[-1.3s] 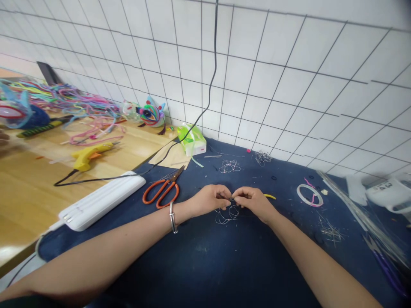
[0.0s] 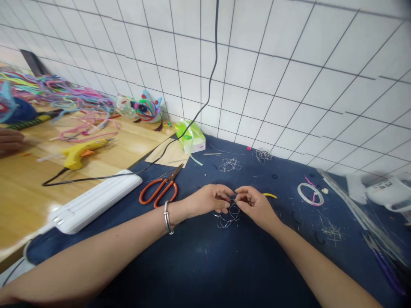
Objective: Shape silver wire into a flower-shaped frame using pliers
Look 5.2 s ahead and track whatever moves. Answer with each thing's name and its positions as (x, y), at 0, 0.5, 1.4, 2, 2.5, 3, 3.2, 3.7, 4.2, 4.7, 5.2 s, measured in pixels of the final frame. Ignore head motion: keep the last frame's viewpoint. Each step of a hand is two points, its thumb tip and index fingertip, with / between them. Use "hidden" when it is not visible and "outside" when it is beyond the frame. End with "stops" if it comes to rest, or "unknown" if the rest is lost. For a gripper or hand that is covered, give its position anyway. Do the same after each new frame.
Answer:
silver wire flower frame: (228, 215) (228, 213) (223, 217) (221, 216) (221, 213) (220, 209) (220, 209) (221, 210) (221, 215) (222, 214) (227, 211)
left hand: (231, 207)/(235, 197) (231, 204)/(234, 199) (228, 209)/(232, 204) (226, 203)/(232, 201) (225, 203)/(231, 201) (217, 202)/(229, 198) (217, 204)/(229, 196) (221, 200)/(230, 196) (221, 206)/(232, 202) (222, 207)/(231, 201) (227, 211)/(233, 203)
right hand: (239, 202)/(237, 193) (246, 204)/(241, 196) (234, 205)/(236, 206) (223, 232)/(226, 218) (229, 216)/(228, 214) (231, 210)/(228, 199) (232, 213)/(223, 211) (235, 209)/(229, 203) (232, 211)/(231, 199) (233, 212)/(232, 202) (236, 213)/(232, 203)

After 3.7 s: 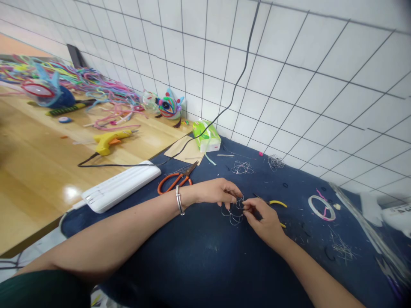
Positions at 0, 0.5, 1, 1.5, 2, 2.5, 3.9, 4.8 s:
silver wire flower frame: (235, 211) (234, 216) (236, 215) (240, 213) (242, 210) (244, 202) (252, 208) (249, 209)
left hand: (237, 201)/(245, 199) (235, 207)/(247, 205) (238, 208)/(246, 203) (241, 213)/(247, 206) (238, 211)/(246, 213) (245, 202)/(248, 201) (252, 207)/(251, 202) (251, 208)/(247, 203)
right hand: (248, 212)/(243, 206) (244, 213)/(244, 202) (245, 215)/(245, 205) (249, 217)/(246, 206) (264, 205)/(260, 202) (257, 206)/(253, 203) (256, 209)/(253, 206) (256, 211)/(256, 211)

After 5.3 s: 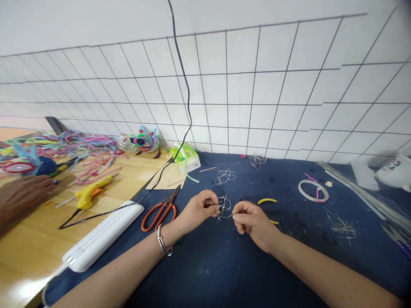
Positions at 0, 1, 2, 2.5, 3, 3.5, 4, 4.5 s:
silver wire flower frame: (224, 208) (226, 209) (227, 212) (230, 213) (229, 217) (230, 217) (225, 214) (221, 226)
left hand: (221, 208)/(218, 205) (219, 210)/(221, 213) (222, 212)/(222, 216) (223, 214)/(222, 217) (220, 218)/(219, 221) (222, 217)/(221, 219) (220, 216)/(219, 213) (216, 223)/(218, 219)
right hand: (235, 217)/(236, 214) (234, 221)/(235, 195) (231, 225)/(233, 213) (230, 228)/(237, 193) (229, 235)/(235, 200) (228, 231)/(234, 196) (228, 222)/(229, 200) (232, 221)/(229, 207)

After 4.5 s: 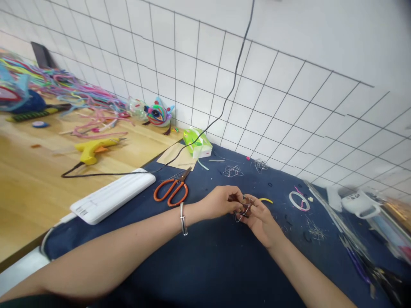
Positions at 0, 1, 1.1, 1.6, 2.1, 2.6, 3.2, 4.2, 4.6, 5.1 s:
left hand: (241, 206)/(242, 204) (235, 205)/(237, 204) (235, 205)/(237, 204) (237, 205)/(238, 204) (237, 206)/(239, 205) (236, 209)/(244, 205) (237, 200)/(246, 199) (240, 210)/(246, 204) (242, 205)/(249, 203) (238, 222)/(256, 198)
right hand: (252, 207)/(249, 197) (244, 205)/(239, 200) (244, 205)/(239, 200) (246, 206)/(240, 199) (247, 207)/(241, 199) (251, 209)/(247, 198) (253, 206)/(246, 197) (253, 206)/(246, 197) (253, 205)/(247, 197) (255, 202)/(248, 199)

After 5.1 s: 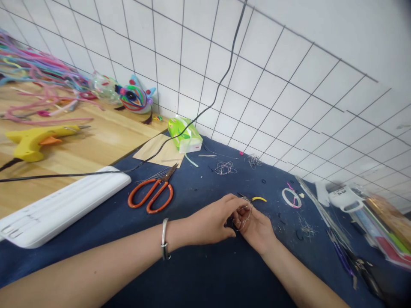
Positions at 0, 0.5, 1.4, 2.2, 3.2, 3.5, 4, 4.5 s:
silver wire flower frame: (241, 216) (242, 212) (244, 212) (240, 199) (242, 197) (241, 201) (237, 203) (237, 202)
left hand: (233, 233)/(255, 205) (235, 217)/(249, 208) (234, 208)/(240, 194) (237, 203)/(237, 189) (236, 203)/(238, 188) (233, 202)/(234, 189) (235, 202)/(233, 195) (233, 199)/(231, 195)
right hand: (251, 207)/(243, 203) (251, 210)/(244, 198) (251, 211)/(248, 207) (251, 205)/(250, 193) (250, 209)/(251, 189) (256, 201)/(250, 190) (252, 199)/(248, 196) (251, 200)/(248, 196)

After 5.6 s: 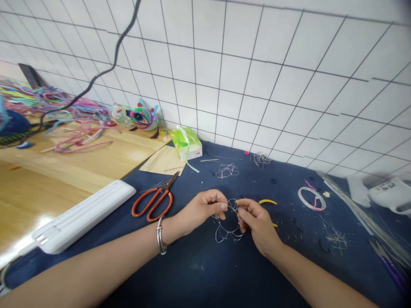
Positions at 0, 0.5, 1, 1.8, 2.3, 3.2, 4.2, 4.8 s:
silver wire flower frame: (228, 222) (228, 222) (229, 223) (223, 219) (222, 214) (226, 215) stops
left hand: (228, 206)/(227, 206) (227, 205)/(226, 206) (226, 202)/(225, 208) (227, 203)/(225, 202) (223, 198)/(220, 198) (225, 202)/(225, 198) (225, 203)/(228, 194) (224, 207)/(227, 207)

